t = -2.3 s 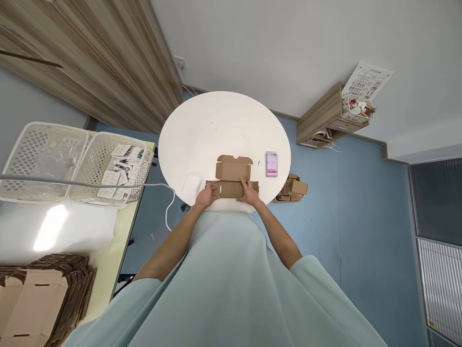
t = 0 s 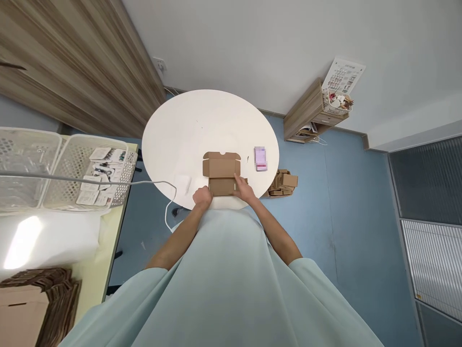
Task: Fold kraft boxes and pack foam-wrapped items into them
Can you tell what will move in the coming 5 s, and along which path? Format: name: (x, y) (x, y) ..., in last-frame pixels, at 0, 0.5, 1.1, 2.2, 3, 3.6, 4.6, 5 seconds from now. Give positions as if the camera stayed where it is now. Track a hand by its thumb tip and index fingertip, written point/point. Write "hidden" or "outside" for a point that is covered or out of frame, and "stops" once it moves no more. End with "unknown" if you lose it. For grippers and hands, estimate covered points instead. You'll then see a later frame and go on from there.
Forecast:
white foam-wrapped packet: (182, 184) (182, 184) (182, 184) (182, 184) (178, 183) (183, 182) (224, 183) (224, 182)
left hand: (210, 193)/(208, 193) (210, 192)/(208, 192) (210, 194)/(209, 194) (210, 198)/(209, 199) (185, 187)/(175, 184) (187, 189)/(182, 184) (219, 183)/(216, 183) (214, 189)/(218, 186)
right hand: (231, 192)/(234, 174) (246, 188)/(245, 189) (246, 187)/(244, 187) (238, 190)/(238, 192) (238, 191)/(240, 192) (236, 181)/(238, 180) (230, 184)/(227, 184) (231, 186)/(226, 186)

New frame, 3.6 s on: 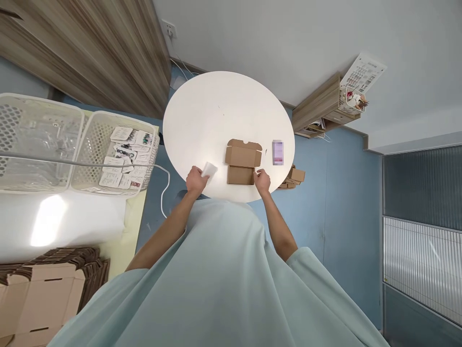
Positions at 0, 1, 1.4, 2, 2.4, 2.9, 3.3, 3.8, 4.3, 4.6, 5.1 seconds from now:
kraft cardboard mailer box: (243, 163) (241, 161) (240, 162) (239, 163) (243, 159) (244, 169) (244, 170) (242, 174) stops
white foam-wrapped packet: (209, 171) (248, 175) (247, 174) (250, 172) (250, 172) (250, 172) (250, 172) hidden hidden hidden hidden
left hand: (208, 177)/(202, 171) (238, 173)/(236, 173) (232, 179)/(237, 176) (229, 157)/(214, 143) (234, 156)/(220, 138) (235, 169)/(225, 152) (232, 175)/(226, 159) (229, 185)/(232, 179) (230, 188)/(230, 183) (227, 187)/(225, 180) (228, 188)/(226, 178)
right hand: (255, 173)/(256, 172) (249, 175)/(246, 175) (248, 177)/(243, 176) (255, 156)/(259, 150) (256, 151)/(262, 142) (257, 167)/(257, 156) (258, 174)/(259, 163) (257, 186)/(253, 180) (248, 190)/(250, 189) (254, 189)/(250, 190) (252, 188)/(252, 181)

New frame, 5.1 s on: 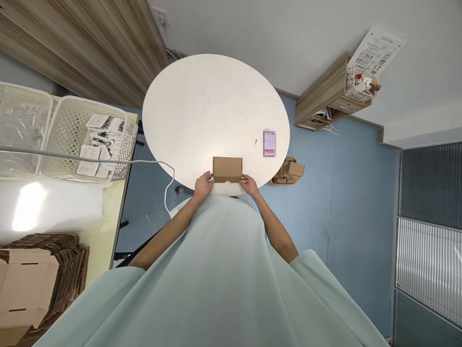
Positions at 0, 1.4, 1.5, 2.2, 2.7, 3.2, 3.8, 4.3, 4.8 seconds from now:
kraft cardboard mailer box: (227, 170) (233, 169) (233, 169) (236, 177) (238, 181) (260, 194) (287, 194) (304, 175) (299, 167)
left hand: (213, 180)/(212, 171) (219, 167)/(217, 167) (219, 168)/(217, 167) (225, 185)/(223, 181) (225, 190)/(225, 186) (249, 201)/(248, 196) (276, 197)/(273, 194) (294, 178)/(292, 176) (290, 171)/(289, 170)
right hand: (240, 181)/(241, 175) (246, 170)/(246, 173) (246, 170)/(246, 173) (248, 185)/(248, 183) (249, 186)/(251, 188) (272, 201)/(274, 200) (297, 202)/(297, 201) (313, 182)/(312, 184) (306, 174)/(307, 175)

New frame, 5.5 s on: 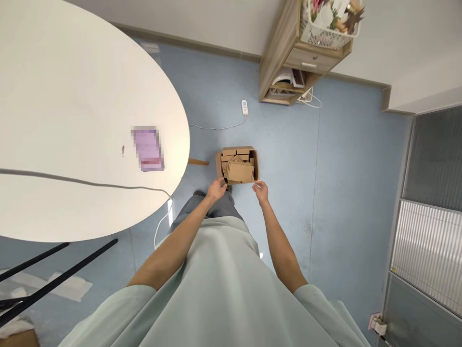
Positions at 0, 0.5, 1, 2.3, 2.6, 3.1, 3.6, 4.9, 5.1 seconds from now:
left hand: (226, 185)/(225, 179) (202, 202)/(206, 194) (93, 255)/(102, 238) outside outside outside outside outside outside
right hand: (253, 183)/(256, 183) (231, 194)/(235, 192) (127, 240)/(140, 231) outside outside outside outside outside outside

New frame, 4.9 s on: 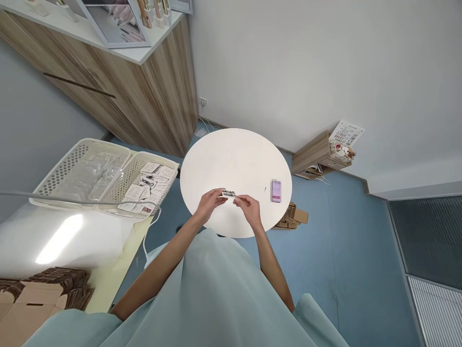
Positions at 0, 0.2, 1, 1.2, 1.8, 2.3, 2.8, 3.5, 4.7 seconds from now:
left hand: (223, 188)/(226, 190) (226, 189)/(228, 188) (226, 188)/(226, 183) (226, 189)/(224, 183) (216, 186)/(219, 181) (217, 186)/(222, 182) (219, 189)/(217, 182) (222, 191)/(220, 188) (223, 190)/(221, 195)
right hand: (236, 198)/(235, 198) (237, 201)/(238, 201) (228, 202)/(231, 203) (226, 201)/(226, 204) (231, 197)/(230, 201) (225, 196)/(225, 199) (225, 197)/(226, 199) (234, 190)/(234, 191) (227, 205)/(227, 194)

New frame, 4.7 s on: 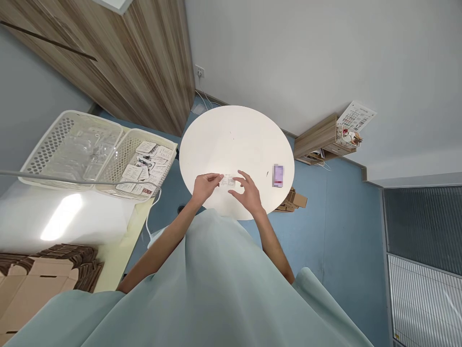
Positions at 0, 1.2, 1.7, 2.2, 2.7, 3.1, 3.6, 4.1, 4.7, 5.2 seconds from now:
card of teal press-on nails: (227, 181) (219, 186) (206, 192) stops
small clear plastic case: hidden hidden hidden hidden hidden (108, 152) (118, 155) (116, 155) (215, 178) (243, 193)
left hand: (225, 174)/(223, 179) (217, 186)/(213, 184) (192, 190)/(189, 187) (160, 189)/(160, 187) (123, 190)/(127, 185) (104, 193)/(110, 189) (97, 198)/(104, 193) (108, 179)/(118, 177) (209, 177)/(208, 173) (245, 196)/(241, 183)
right hand: (230, 190)/(230, 178) (218, 195)/(223, 168) (203, 198)/(199, 176) (193, 192)/(191, 171) (128, 169)/(124, 146) (109, 159)/(111, 140) (115, 154)/(119, 144) (111, 157)/(129, 158) (214, 187)/(224, 168) (240, 202)/(247, 185)

